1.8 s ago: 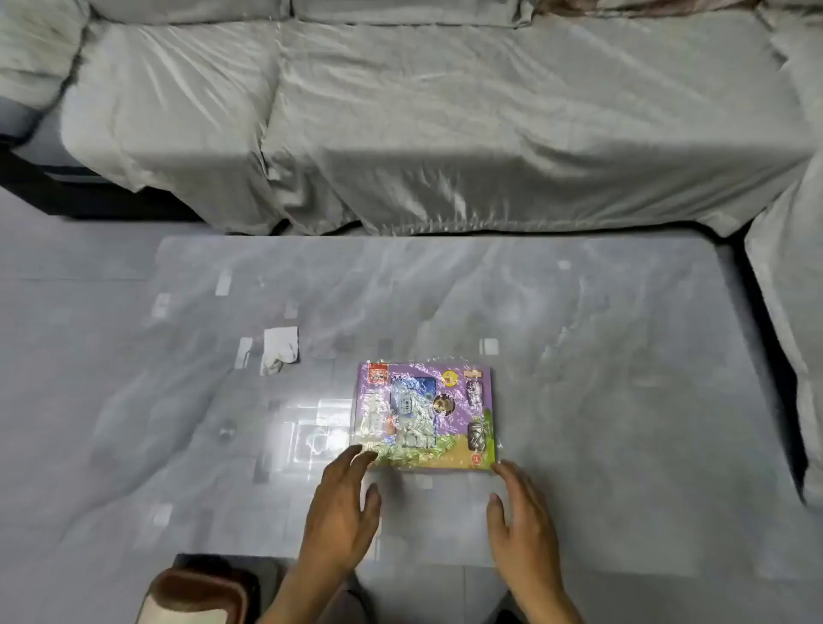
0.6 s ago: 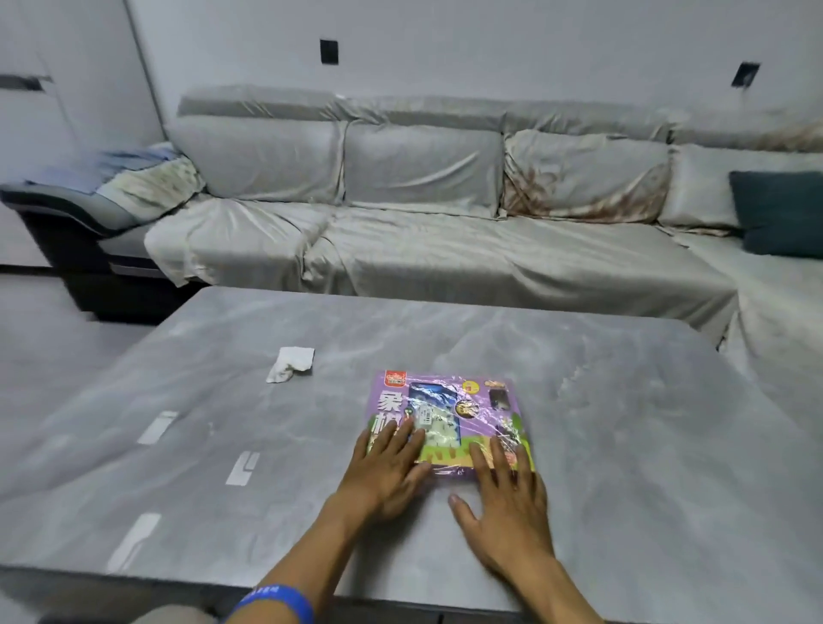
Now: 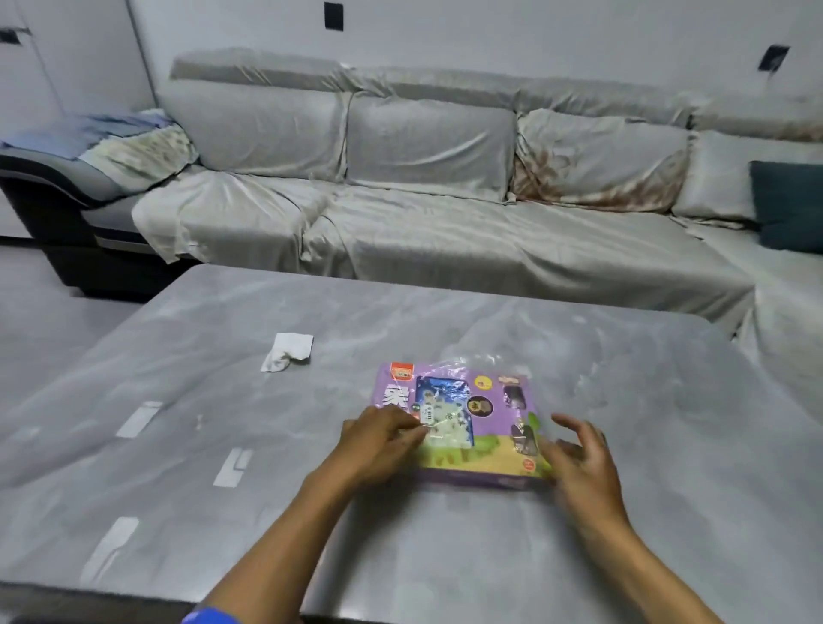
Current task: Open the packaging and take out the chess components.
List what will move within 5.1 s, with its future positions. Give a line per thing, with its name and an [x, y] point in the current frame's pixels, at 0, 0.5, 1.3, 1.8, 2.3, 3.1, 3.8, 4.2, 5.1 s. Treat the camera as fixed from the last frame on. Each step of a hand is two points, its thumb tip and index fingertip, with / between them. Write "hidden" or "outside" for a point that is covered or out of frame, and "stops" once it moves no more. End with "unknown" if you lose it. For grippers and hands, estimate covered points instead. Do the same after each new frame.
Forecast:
purple chess box: [460, 422] [457, 428] [482, 397] [479, 407] [472, 417] [472, 430] [473, 432] [475, 429] [439, 419]
clear plastic wrapper: [460, 418] [454, 428] [382, 392] [193, 361] [214, 389] stops
blue case of chess pieces: [445, 412] [438, 413] [463, 380] [460, 393] [457, 402] [449, 422] [447, 421] [445, 419] [543, 434]
left hand: [424, 424]/[423, 430] [397, 416]/[394, 411] [344, 391]/[351, 396] [188, 403]/[179, 388] [184, 419]/[118, 440] [444, 480]/[442, 420] [460, 478]/[437, 420] [457, 477]/[435, 420] [429, 467]/[438, 433]
right hand: [536, 439]/[545, 416] [526, 425]/[520, 440] [553, 380]/[527, 385] [541, 396]/[523, 400] [539, 426]/[534, 428] [560, 435]/[534, 421] [535, 444]/[526, 455] [549, 442]/[558, 438] [538, 473]/[535, 462]

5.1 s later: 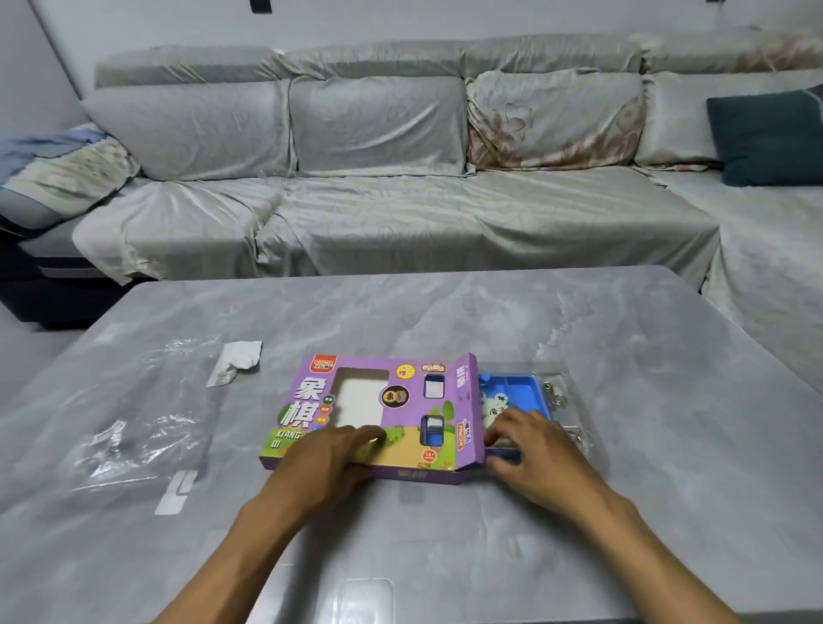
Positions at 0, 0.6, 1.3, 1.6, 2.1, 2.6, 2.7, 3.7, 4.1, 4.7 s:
purple chess box: [375, 414] [353, 348] [306, 296] [304, 294] [300, 300] stops
clear plastic tray: [521, 414] [520, 407] [485, 401] [461, 401] [415, 440] stops
blue case of chess pieces: [495, 412] [508, 401] [474, 392] [449, 395] [395, 438] [397, 434] stops
metal ring puzzles: [561, 409] [579, 403] [527, 392] [505, 391] [468, 433] hidden hidden [466, 416] [392, 428] [382, 437]
white folded chessboard sheet: hidden [465, 383] [430, 374] [407, 379] [348, 422] [351, 425] [350, 422] stops
left hand: [375, 464]/[384, 427] [347, 385]/[355, 361] [301, 330]/[311, 306] [322, 339]/[320, 315] [378, 474]/[373, 426] [385, 494]/[373, 429] [382, 490]/[374, 428] [382, 470]/[374, 418] [397, 403]/[423, 411] [391, 422]/[403, 420]
right hand: [485, 455]/[483, 443] [498, 442]/[493, 419] [474, 495]/[470, 445] [439, 430]/[430, 418] [397, 486]/[387, 472] [425, 446]/[424, 433] [459, 431]/[458, 417] [472, 418]/[472, 421] [398, 420]/[391, 415] [470, 408]/[469, 405]

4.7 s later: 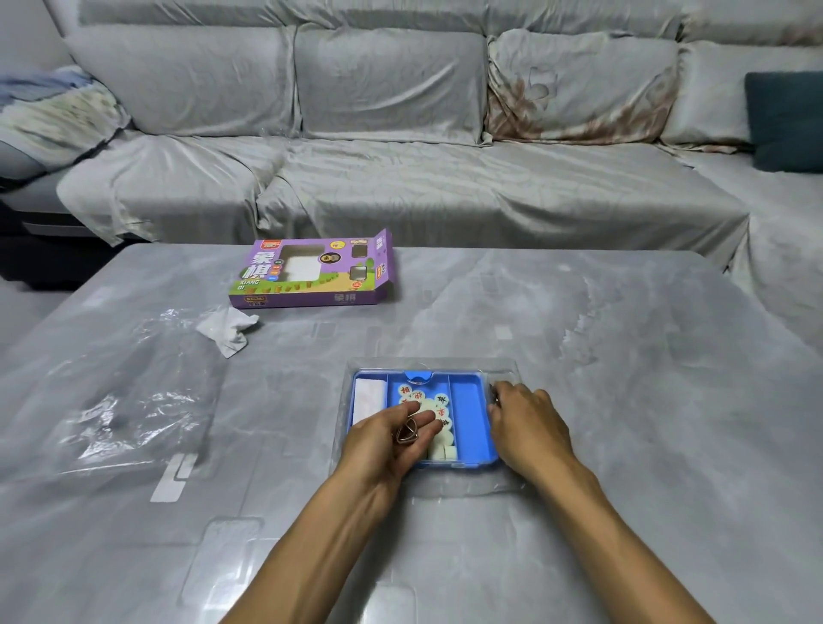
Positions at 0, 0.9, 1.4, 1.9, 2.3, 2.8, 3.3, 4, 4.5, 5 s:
metal ring puzzles: [408, 431] [406, 430] [413, 427] [415, 431] [406, 426] [257, 371] [257, 325] [272, 327] stops
white folded chessboard sheet: [369, 403] [369, 403] [369, 403] [369, 403] [369, 403] [369, 403] [369, 403] [369, 403] [376, 415] [378, 420]
left hand: [414, 412]/[426, 410] [416, 404]/[432, 408] [429, 404]/[441, 404] [419, 398]/[438, 406] [397, 388]/[429, 396] [251, 347]/[271, 347] [222, 301]/[249, 313] [379, 453]/[365, 395] [396, 493]/[376, 404] [399, 501]/[369, 379]
right hand: [498, 399]/[495, 396] [484, 379]/[485, 363] [500, 370]/[490, 363] [500, 403]/[491, 391] [416, 418]/[406, 408] [419, 399]/[413, 406] [412, 413]/[407, 418] [504, 423]/[495, 398] [410, 419]/[417, 372] [402, 426]/[423, 377]

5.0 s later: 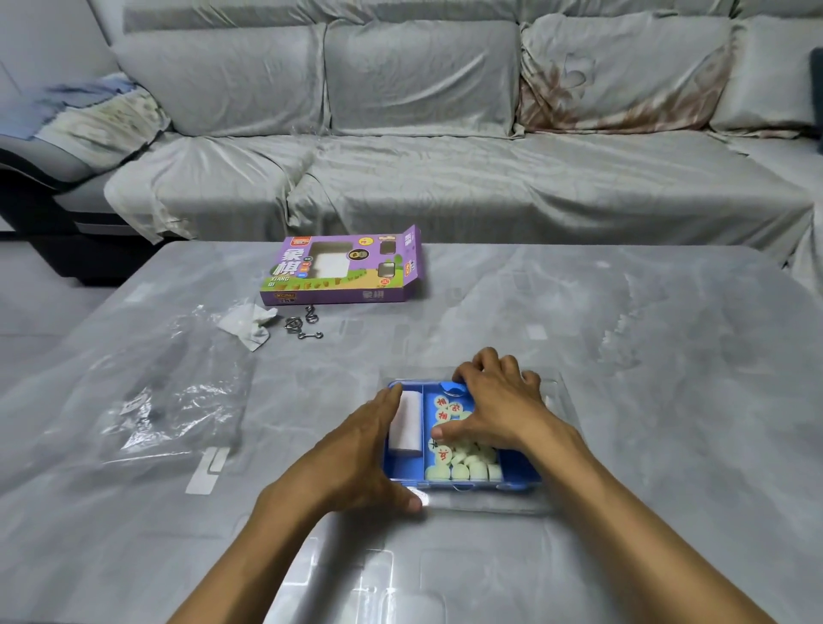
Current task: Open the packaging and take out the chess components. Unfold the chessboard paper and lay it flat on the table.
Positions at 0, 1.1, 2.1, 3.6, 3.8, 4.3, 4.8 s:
clear plastic tray: [476, 441] [494, 464] [509, 434] [509, 434] [509, 434] [509, 434] [521, 434]
blue case of chess pieces: [460, 435] [473, 438] [370, 360] [346, 402] stops
folded instruction leaflet: hidden hidden [448, 409] [495, 433] [493, 433] [476, 402] [428, 399]
white folded chessboard sheet: [406, 421] [416, 414] [383, 312] [363, 355] stops
left hand: [428, 506]/[397, 379] [432, 513]/[398, 358] [339, 349]/[326, 336] [409, 377]/[413, 354] [436, 415]/[432, 376] [453, 391]/[439, 382] [402, 383]/[414, 374]
right hand: [431, 428]/[453, 378] [455, 399]/[475, 378] [450, 382]/[450, 380] [503, 423]/[508, 424] [487, 434]/[505, 410] [488, 388]/[492, 403] [559, 413]/[566, 416]

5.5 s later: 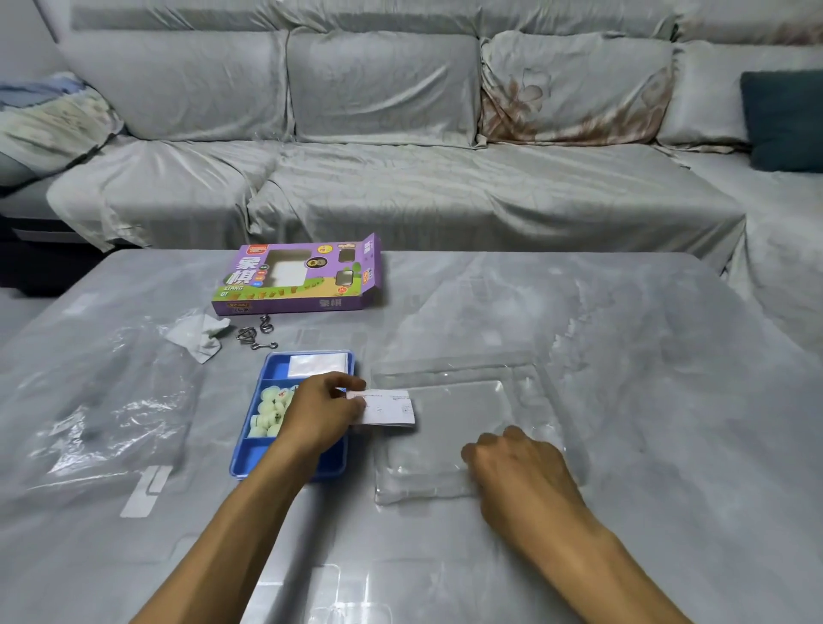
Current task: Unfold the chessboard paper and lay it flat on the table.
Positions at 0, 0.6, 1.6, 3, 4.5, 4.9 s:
clear plastic tray: [468, 427] [484, 336] [450, 278] stops
blue case of chess pieces: [296, 413] [296, 413] [296, 413] [373, 452] [455, 456] [440, 461]
folded instruction leaflet: [382, 408] [343, 398] [330, 392] [256, 370] stops
white folded chessboard sheet: [318, 365] [318, 365] [318, 365] [404, 399] [496, 452] [494, 446]
left hand: [361, 399]/[368, 385] [309, 389]/[327, 382] [295, 383]/[310, 375] [401, 496]/[359, 427] [412, 518]/[443, 433] [366, 369]/[365, 353]
right hand: [519, 486]/[479, 483] [489, 367]/[496, 376] [442, 331]/[440, 309] [428, 456]/[402, 407] [475, 566]/[470, 543] [467, 576]/[469, 545]

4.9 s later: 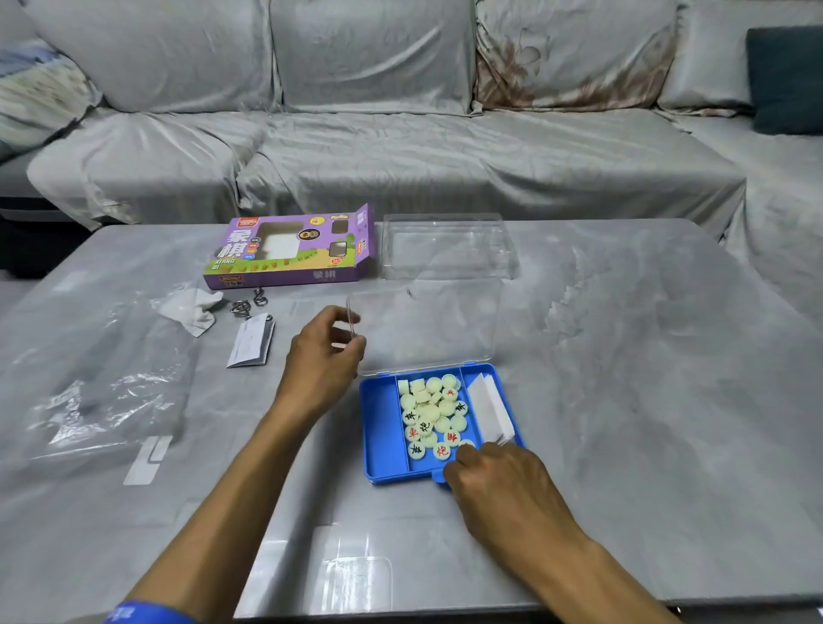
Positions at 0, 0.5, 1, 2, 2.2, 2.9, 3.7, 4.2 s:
blue case of chess pieces: [437, 423] [437, 425] [436, 432] [521, 436] [609, 420] [600, 296] [589, 273] [584, 277]
white folded chessboard sheet: [490, 409] [490, 406] [456, 383] [374, 380] [395, 394] [409, 401] [408, 401] [408, 384]
left hand: [361, 336]/[360, 320] [375, 361]/[376, 367] [407, 402]/[400, 362] [368, 366]/[368, 378] [388, 384]/[389, 391] [396, 381]/[388, 382] [397, 380]/[389, 383] [388, 363]/[379, 381]
right hand: [465, 530]/[466, 501] [445, 463]/[467, 471] [469, 394]/[465, 372] [516, 480]/[506, 490] [603, 463]/[574, 453] [601, 337]/[586, 327] [579, 307]/[573, 292] [504, 348]/[493, 329]

